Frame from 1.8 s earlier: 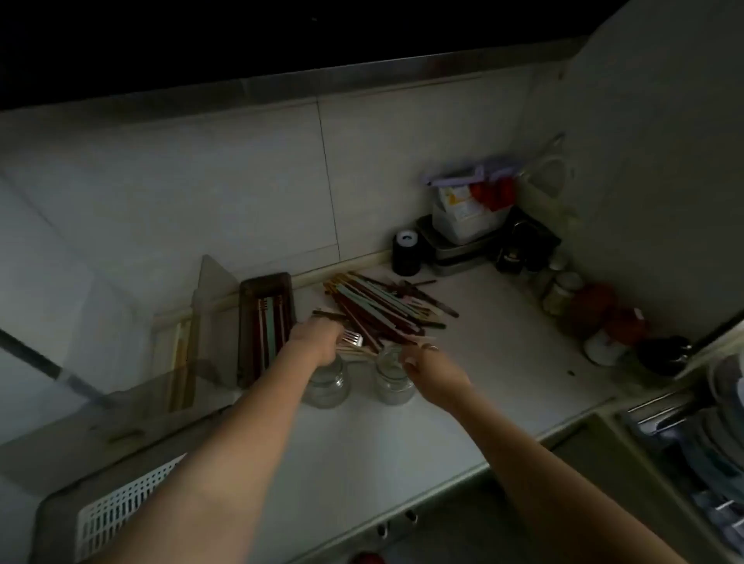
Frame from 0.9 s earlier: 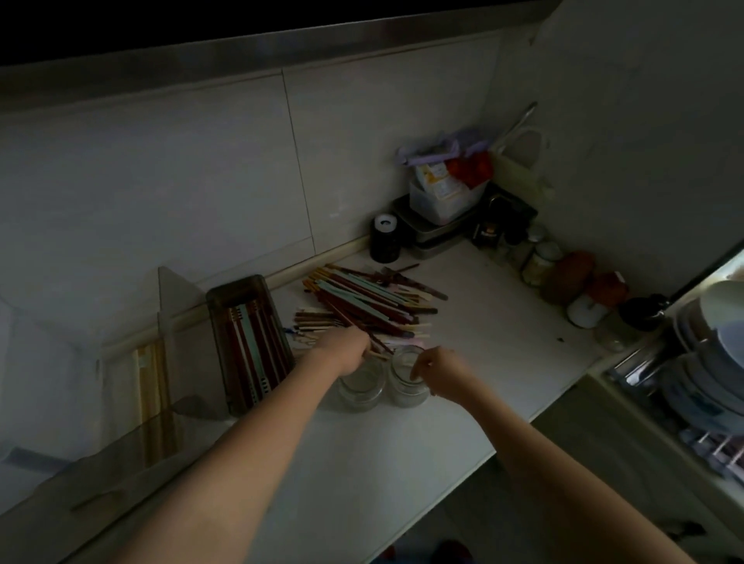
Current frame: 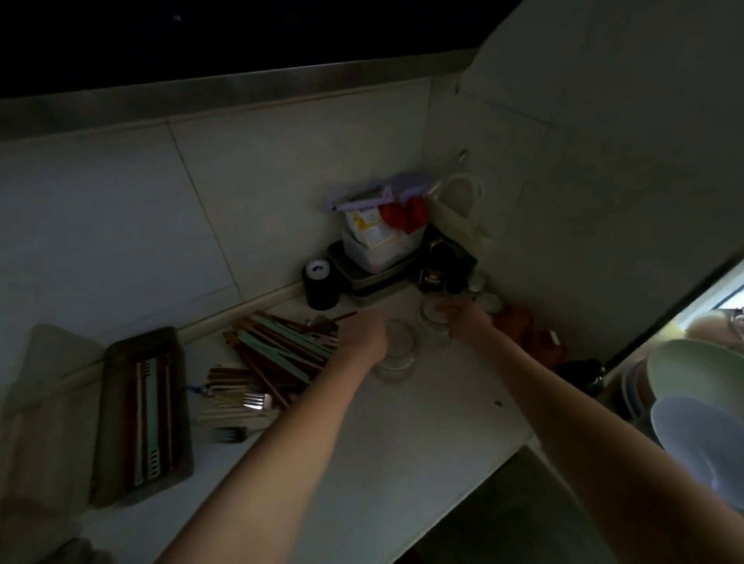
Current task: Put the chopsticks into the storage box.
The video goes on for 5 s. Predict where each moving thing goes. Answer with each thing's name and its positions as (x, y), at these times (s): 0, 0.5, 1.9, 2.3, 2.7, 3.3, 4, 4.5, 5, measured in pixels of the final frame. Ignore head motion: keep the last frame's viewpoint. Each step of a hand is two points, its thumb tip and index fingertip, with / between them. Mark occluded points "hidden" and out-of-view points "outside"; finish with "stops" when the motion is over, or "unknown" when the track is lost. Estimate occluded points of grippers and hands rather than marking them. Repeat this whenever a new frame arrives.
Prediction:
wide glass jar: (395, 348) (392, 332) (448, 310) (439, 320) stops
small glass jar: (436, 320) (413, 301) stops
smoky lidded storage box with white slotted insert: outside outside outside outside outside outside (193, 550) (274, 485) (271, 498)
left hand: (377, 325)/(375, 324) (374, 314)/(367, 316) (425, 318)/(430, 316) (312, 348)/(322, 340) (152, 443)/(159, 429) outside (162, 526)/(167, 525) (159, 542)/(152, 541) (156, 528)/(145, 558)
right hand: (449, 311)/(438, 311) (425, 295)/(420, 289) (461, 307)/(467, 293) (349, 334)/(350, 333) (144, 532)/(155, 513) outside (234, 522)/(230, 502) (336, 456)/(325, 425) (328, 442)/(317, 432)

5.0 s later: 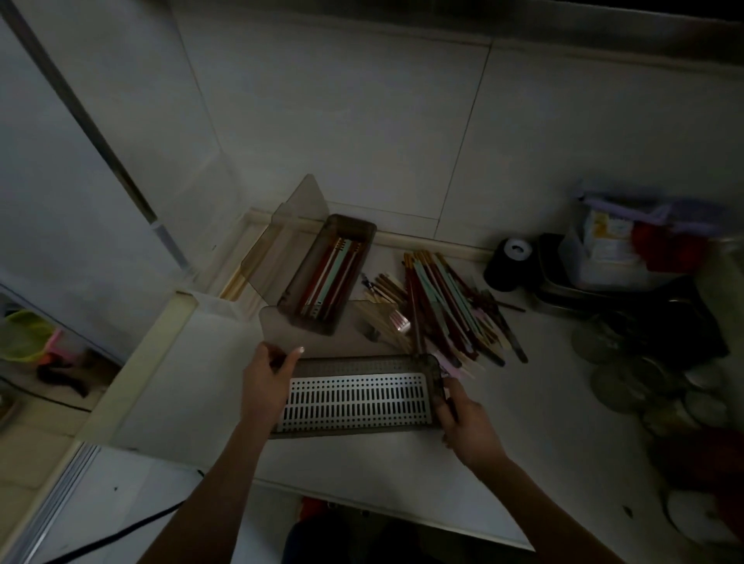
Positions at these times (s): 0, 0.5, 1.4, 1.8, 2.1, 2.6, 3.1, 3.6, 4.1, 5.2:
smoky lidded storage box with white slotted insert: (355, 397) (356, 394) (350, 388) (348, 389) (350, 387) (350, 398) (362, 430) (361, 436) (439, 452) (533, 427)
steel fork: (403, 324) (403, 324) (403, 324) (427, 336) (438, 335) (485, 337) (408, 428) (349, 425) (349, 425) hidden
left hand: (300, 349)/(286, 361) (299, 345)/(284, 360) (288, 342)/(276, 359) (290, 342)/(276, 359) (293, 338)/(278, 354) (306, 339)/(289, 354) (343, 352)/(324, 363) (333, 348)/(332, 364) (404, 352)/(412, 357) (419, 326)/(423, 321)
right hand: (434, 394)/(430, 380) (445, 336)/(454, 309) (447, 343)/(441, 324) (439, 351)/(445, 330) (441, 360)/(451, 343) (503, 366)/(499, 358) (429, 451)/(425, 468) (407, 443)/(387, 419) (416, 491)/(416, 479) (445, 354)/(451, 322)

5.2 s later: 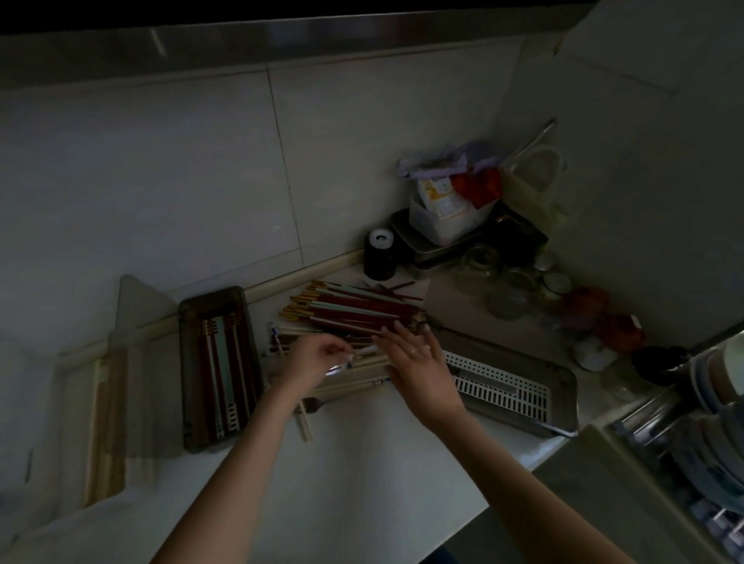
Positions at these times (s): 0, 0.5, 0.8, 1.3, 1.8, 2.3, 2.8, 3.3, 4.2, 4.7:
steel fork: (349, 364) (452, 359) (454, 366) hidden hidden hidden hidden hidden hidden hidden
fork with pink handle: hidden (373, 348) (373, 348) (361, 352) (393, 343) (427, 334) (448, 370) hidden hidden hidden
left hand: (350, 359)/(353, 354) (351, 351)/(355, 345) (346, 385)/(353, 365) (324, 386)/(338, 368) (313, 394)/(331, 372) (317, 387)/(331, 374) (327, 368)/(337, 362) (335, 358)/(336, 324) (309, 405)/(321, 368) (312, 335)/(307, 314)
right hand: (390, 368)/(377, 338) (480, 375)/(472, 365) (489, 376)/(472, 362) (389, 360)/(375, 340) (371, 349)/(363, 333) (441, 332)/(436, 327) (451, 353)/(444, 345) (383, 343)/(372, 315) (362, 342)/(338, 321) (354, 335)/(350, 337)

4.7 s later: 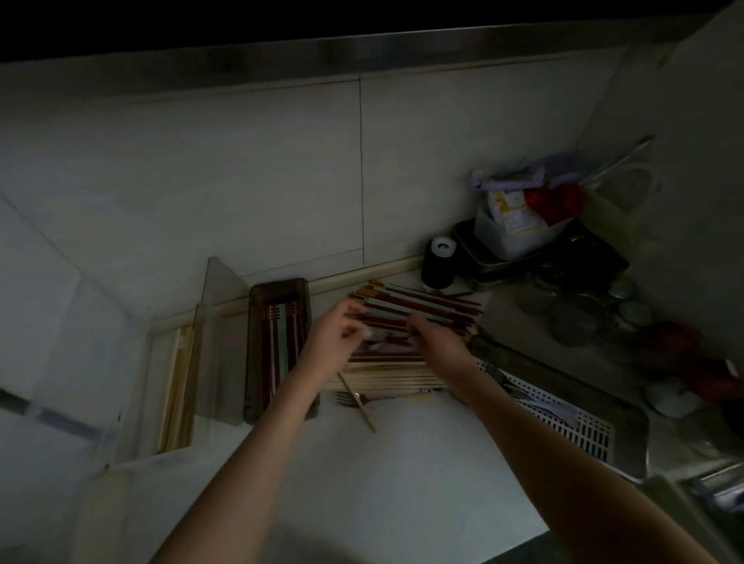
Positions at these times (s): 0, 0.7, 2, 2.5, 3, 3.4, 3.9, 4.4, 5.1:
steel fork: (389, 342) (523, 388) hidden hidden hidden hidden hidden hidden hidden
shiny steel fork: hidden hidden hidden (383, 362) (399, 328) (509, 391) (526, 396) stops
dark metal fork: (366, 398) (366, 398) (366, 398) (366, 398) (366, 398) (386, 401) (408, 405) (413, 401) (511, 372)
bamboo chopstick with blue patterned end: (348, 387) (348, 387) (348, 387) (348, 387) (348, 387) (348, 387) (348, 387) (379, 427) (398, 383)
left hand: (371, 332)/(368, 311) (385, 368)/(389, 328) (361, 354)/(367, 343) (363, 372)/(355, 359) (370, 320)/(362, 318) (400, 398)/(395, 400) (388, 405)/(388, 400) (388, 399)/(399, 389) (373, 390)/(380, 359)
right hand: (409, 338)/(406, 340) (559, 403)/(534, 373) (414, 364)/(399, 339) (412, 364)/(405, 350) (430, 339)/(422, 326) (558, 411)/(547, 383) (465, 418)/(454, 395) (422, 399)/(406, 374) (537, 384)/(519, 362)

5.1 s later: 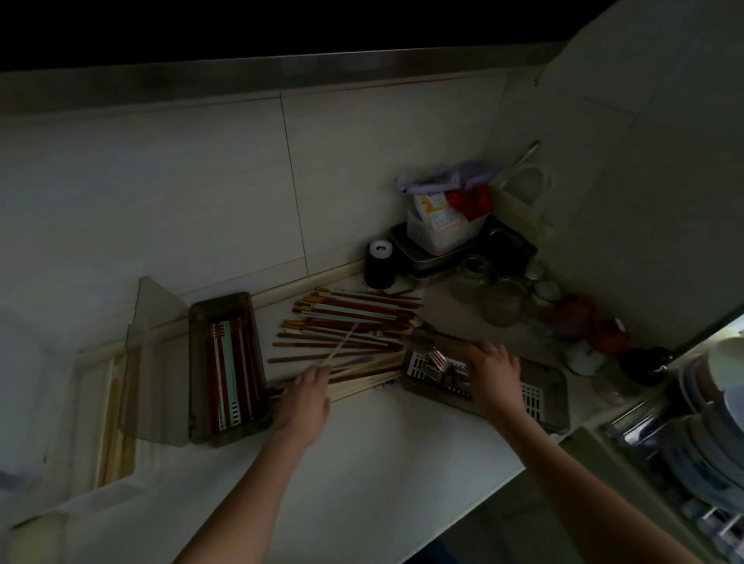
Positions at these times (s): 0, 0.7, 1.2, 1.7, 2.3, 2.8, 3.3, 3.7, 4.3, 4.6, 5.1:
steel table knife: (346, 364) (330, 366) (321, 368) (311, 367) hidden hidden hidden hidden hidden hidden hidden
bamboo chopstick with blue patterned end: (330, 357) (339, 375) hidden hidden hidden hidden hidden hidden hidden hidden hidden
bunch of pale wooden chopsticks: (349, 378) (338, 384) (333, 388) (335, 392) (333, 395) (347, 393) (351, 393) (348, 398) (349, 392) stops
bunch of dark brown chopsticks: (331, 348) (331, 348) (331, 348) (331, 348) (331, 348) (331, 348) (331, 348) (331, 348) (329, 358) (328, 358) (330, 364)
left hand: (326, 390)/(330, 360) (315, 389)/(325, 375) (327, 406)/(324, 379) (333, 416)/(334, 377) (332, 423)/(332, 384) (331, 425)/(333, 385) (332, 428)/(334, 390) (354, 382)/(339, 378) (352, 363)/(350, 336) (354, 372)/(348, 346) (356, 368)/(350, 335)
right hand: (471, 360)/(455, 343) (378, 361)/(364, 360) (353, 365)/(340, 357) (354, 359)/(352, 356) (354, 370)/(341, 350) (396, 333)/(387, 316) (513, 384)/(514, 361) (436, 340)/(423, 323) (370, 368)/(359, 353) (377, 361)/(369, 324) (380, 349)/(376, 336)

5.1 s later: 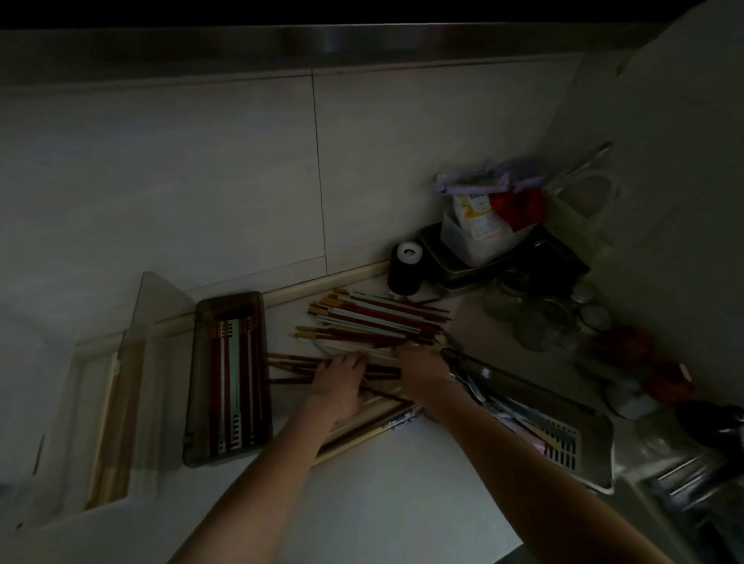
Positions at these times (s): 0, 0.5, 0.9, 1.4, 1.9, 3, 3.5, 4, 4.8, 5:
steel table knife: hidden hidden hidden hidden hidden (367, 343) (367, 343) (367, 347) (357, 349) (351, 346)
bunch of dark brown chopsticks: (343, 372) (344, 381) (344, 380) (343, 382) (343, 382) (341, 380) (343, 382) (339, 388) (337, 394) (338, 395)
left hand: (372, 387)/(368, 348) (380, 384)/(363, 341) (382, 387)/(370, 342) (375, 382)/(360, 332) (361, 379)/(347, 339) (377, 394)/(369, 357) (369, 389)/(360, 360) (371, 395)/(360, 365) (371, 404)/(359, 369) (372, 410)/(358, 371)
right hand: (400, 369)/(396, 352) (421, 353)/(423, 337) (419, 352)/(426, 328) (418, 353)/(422, 337) (415, 345)/(404, 317) (417, 353)/(408, 335) (399, 356)/(403, 335) (399, 365)/(398, 355) (384, 364)/(377, 345) (382, 355)/(372, 333)

